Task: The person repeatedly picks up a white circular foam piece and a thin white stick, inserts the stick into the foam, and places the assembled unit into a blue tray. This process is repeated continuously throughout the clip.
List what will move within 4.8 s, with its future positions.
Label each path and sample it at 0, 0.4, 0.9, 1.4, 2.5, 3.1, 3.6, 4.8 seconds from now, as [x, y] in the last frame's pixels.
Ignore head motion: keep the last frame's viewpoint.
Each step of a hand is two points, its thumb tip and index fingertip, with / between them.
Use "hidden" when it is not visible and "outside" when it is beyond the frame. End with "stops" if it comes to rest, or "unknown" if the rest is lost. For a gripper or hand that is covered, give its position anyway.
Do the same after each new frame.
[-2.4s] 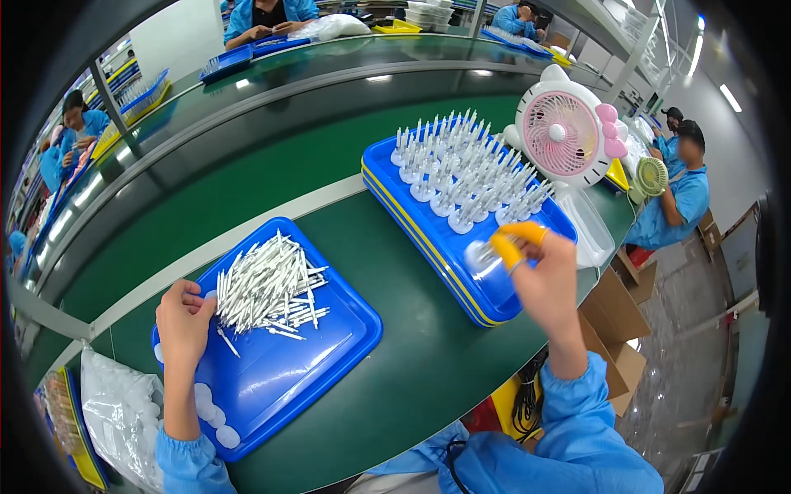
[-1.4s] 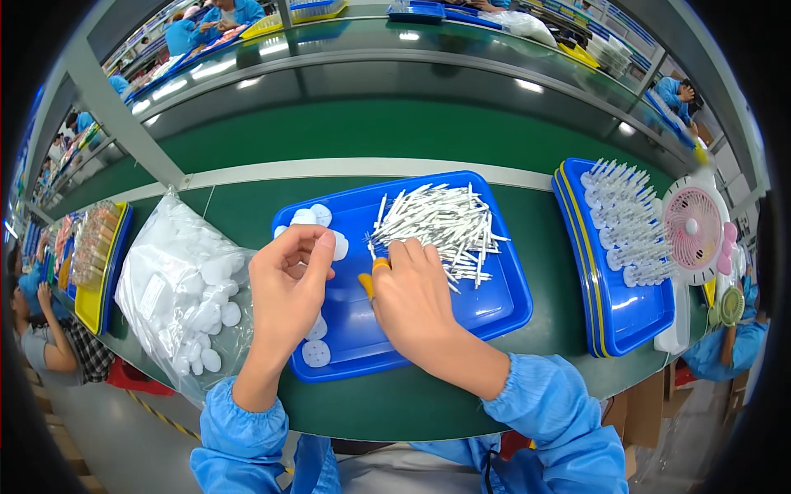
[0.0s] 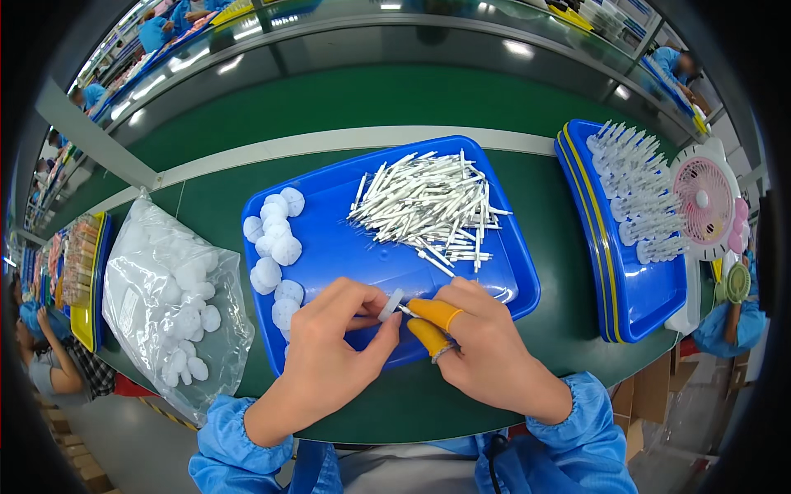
white round disc: [391, 305] [392, 313] [376, 290] [385, 300] [377, 291] [389, 302] [394, 307] [377, 291]
thin white stick: [407, 310] [404, 317] [400, 315] [407, 334] hidden hidden hidden hidden
thin white stick: hidden [435, 263] [429, 262] [406, 318] [403, 314] hidden hidden hidden
left hand: [392, 319]/[386, 303] [393, 328]/[389, 311] [371, 302]/[372, 292] [380, 313]/[386, 297] [378, 302]/[373, 286] [388, 314]/[388, 297] [394, 321]/[387, 306] [374, 301]/[368, 288]
right hand: [436, 348]/[417, 314] [430, 352]/[426, 338] [446, 282]/[447, 273] [445, 349]/[418, 317] [437, 290]/[429, 273] [449, 351]/[415, 314] [442, 342]/[427, 318] [444, 321]/[423, 289]

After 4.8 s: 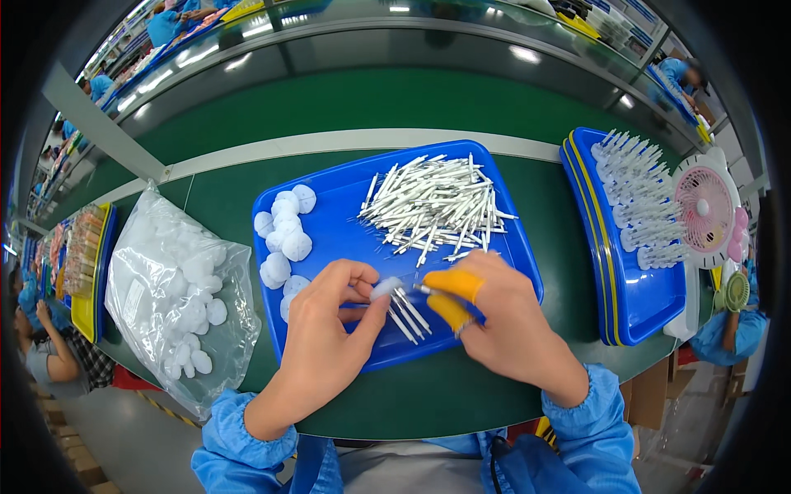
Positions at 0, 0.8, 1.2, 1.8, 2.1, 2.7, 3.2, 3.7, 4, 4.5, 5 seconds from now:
white round disc: [386, 288] [399, 300] [397, 309] [412, 301] [410, 298] [409, 300] [418, 310] stops
thin white stick: [424, 289] [411, 307] hidden hidden hidden hidden hidden hidden hidden hidden hidden
left hand: [382, 298]/[377, 285] [397, 314]/[392, 300] [400, 326]/[394, 304] [414, 330]/[410, 279] [412, 327]/[408, 275] [411, 330]/[405, 275] [416, 338]/[412, 278] stops
right hand: [451, 319]/[431, 287] [438, 341]/[422, 316] [431, 344]/[421, 325] [452, 338]/[431, 301] [455, 346]/[434, 311] [465, 354]/[431, 316] [468, 347]/[436, 306] [467, 350]/[436, 312] [469, 348]/[435, 316] [473, 352]/[444, 318] [465, 354]/[432, 312]

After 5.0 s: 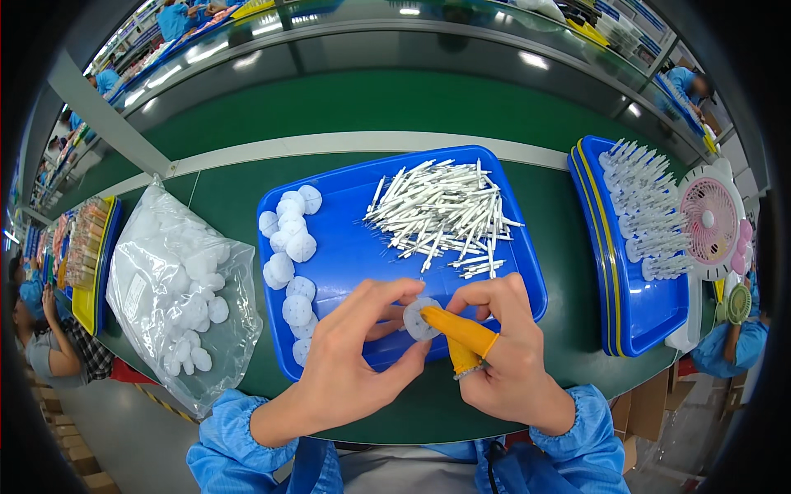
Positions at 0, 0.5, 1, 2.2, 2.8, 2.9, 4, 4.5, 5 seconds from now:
white round disc: hidden hidden hidden hidden [299, 294] [299, 293] [406, 308] [410, 315] [395, 300]
thin white stick: hidden hidden hidden hidden [459, 281] [457, 282] [431, 315] [421, 322] [416, 328]
left hand: [422, 347]/[419, 286] [422, 344]/[418, 282] [417, 343]/[414, 282] [354, 324]/[355, 294] [308, 321]/[301, 291] [308, 321]/[301, 293] [403, 322]/[399, 305] [410, 329]/[406, 313] [393, 311]/[392, 296]
right hand: [467, 361]/[434, 319] [470, 364]/[443, 329] [464, 368]/[433, 342] [653, 266]/[661, 253] [493, 296]/[485, 281] [491, 299]/[483, 282] [457, 339]/[436, 311] [447, 359]/[437, 332] [473, 312]/[467, 294]

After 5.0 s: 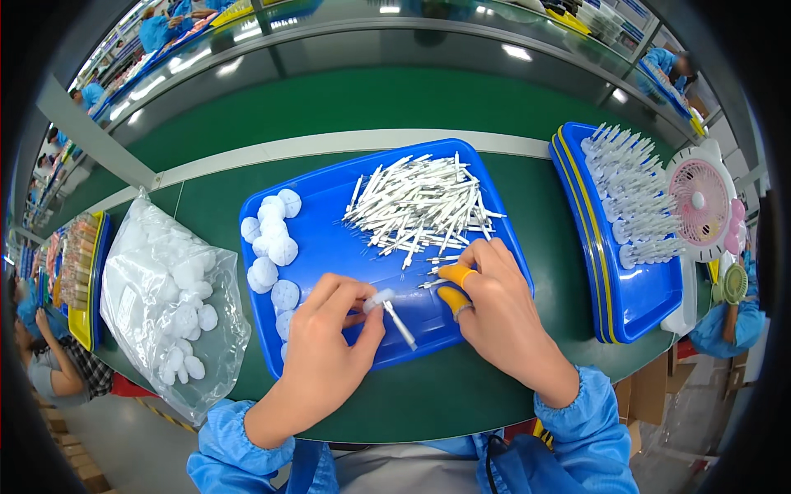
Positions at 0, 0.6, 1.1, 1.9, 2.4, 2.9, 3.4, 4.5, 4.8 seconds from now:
white round disc: [378, 299] [386, 305] [388, 312] [386, 302] stops
thin white stick: [400, 325] [415, 331] hidden hidden hidden hidden hidden hidden hidden
thin white stick: [435, 283] [412, 311] [402, 315] hidden hidden hidden hidden hidden hidden
thin white stick: hidden hidden hidden hidden hidden hidden [452, 257] [403, 308] [407, 310]
left hand: [377, 310]/[374, 294] [387, 318]/[386, 302] [390, 323]/[383, 309] [384, 315]/[381, 303] [388, 322]/[381, 308] [385, 318]/[376, 307] [390, 323]/[383, 309] [383, 319]/[375, 305] [384, 318]/[380, 304]
right hand: [459, 306]/[450, 289] [449, 345]/[423, 314] [432, 352]/[415, 326] [451, 340]/[426, 311] [447, 345]/[424, 312] [441, 357]/[418, 325] [428, 352]/[416, 329] [446, 352]/[418, 314] [456, 341]/[422, 310]

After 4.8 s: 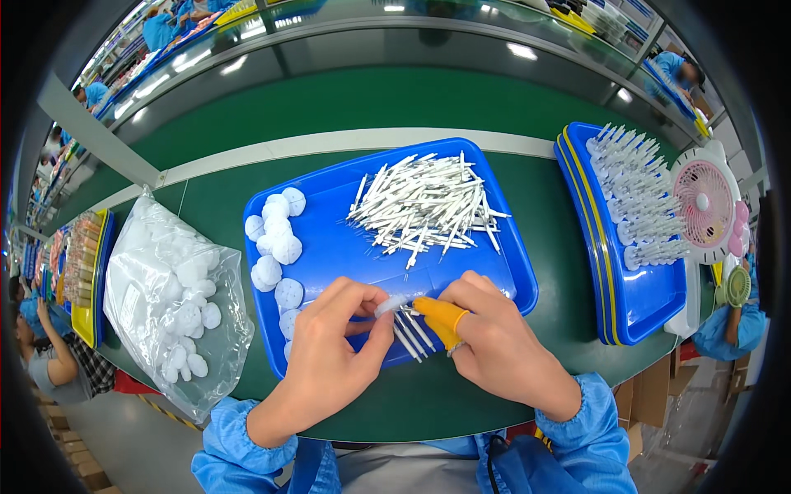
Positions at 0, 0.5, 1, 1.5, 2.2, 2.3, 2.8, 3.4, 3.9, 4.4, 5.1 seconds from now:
white round disc: [392, 304] [392, 308] [397, 302] [395, 308] [400, 310] [401, 312] [403, 314] [404, 316] [413, 324] stops
left hand: [388, 318]/[384, 304] [394, 323]/[387, 308] [400, 322]/[390, 288] [404, 335]/[395, 281] [409, 338]/[399, 281] [408, 338]/[398, 281] [410, 339]/[400, 282] [411, 342]/[402, 284] [414, 352]/[413, 293] stops
right hand: [461, 341]/[427, 310] [436, 352]/[425, 331] [439, 341]/[418, 313] [455, 354]/[417, 312] [459, 364]/[424, 327] [457, 364]/[422, 331] [464, 359]/[434, 319] [464, 358]/[434, 319] [459, 354]/[423, 322] [465, 356]/[430, 319] [458, 367]/[422, 333]

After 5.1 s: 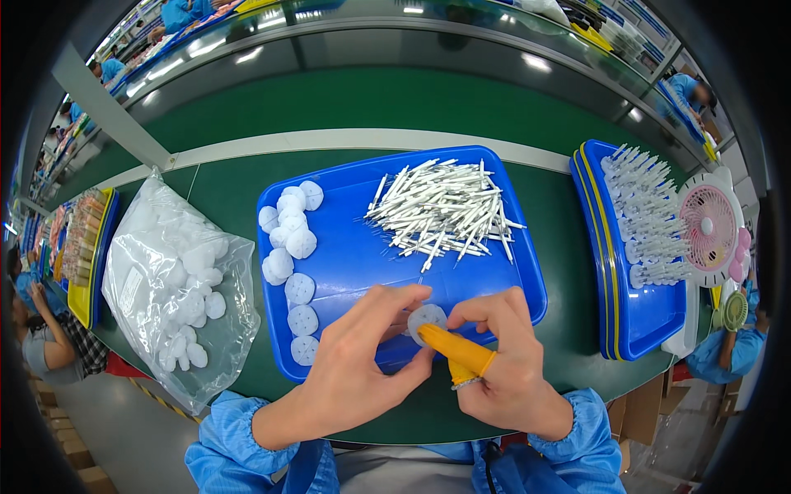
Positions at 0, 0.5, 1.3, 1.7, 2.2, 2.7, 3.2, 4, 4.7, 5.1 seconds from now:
white round disc: [428, 324] [419, 319] [667, 304] [667, 289] [675, 291] stops
white round disc: hidden hidden hidden hidden [295, 289] [299, 289] [304, 304] [408, 303] [408, 304] [411, 314]
thin white stick: hidden hidden hidden hidden hidden [453, 273] [434, 301] [435, 310] [430, 310] [420, 322]
left hand: [423, 353]/[426, 291] [419, 348]/[415, 284] [391, 332]/[391, 300] [299, 306]/[294, 284] [307, 327]/[296, 301] [300, 311]/[291, 283] [310, 310]/[307, 290] [412, 314]/[411, 298] [406, 319]/[399, 305] [410, 328]/[406, 312]
right hand: [466, 373]/[435, 337] [464, 370]/[442, 346] [684, 306]/[687, 294] [680, 288]/[685, 277] [538, 315]/[540, 298] [467, 287]/[471, 282] [449, 318]/[439, 295] [455, 346]/[444, 309] [458, 351]/[450, 323] [446, 362]/[438, 333]

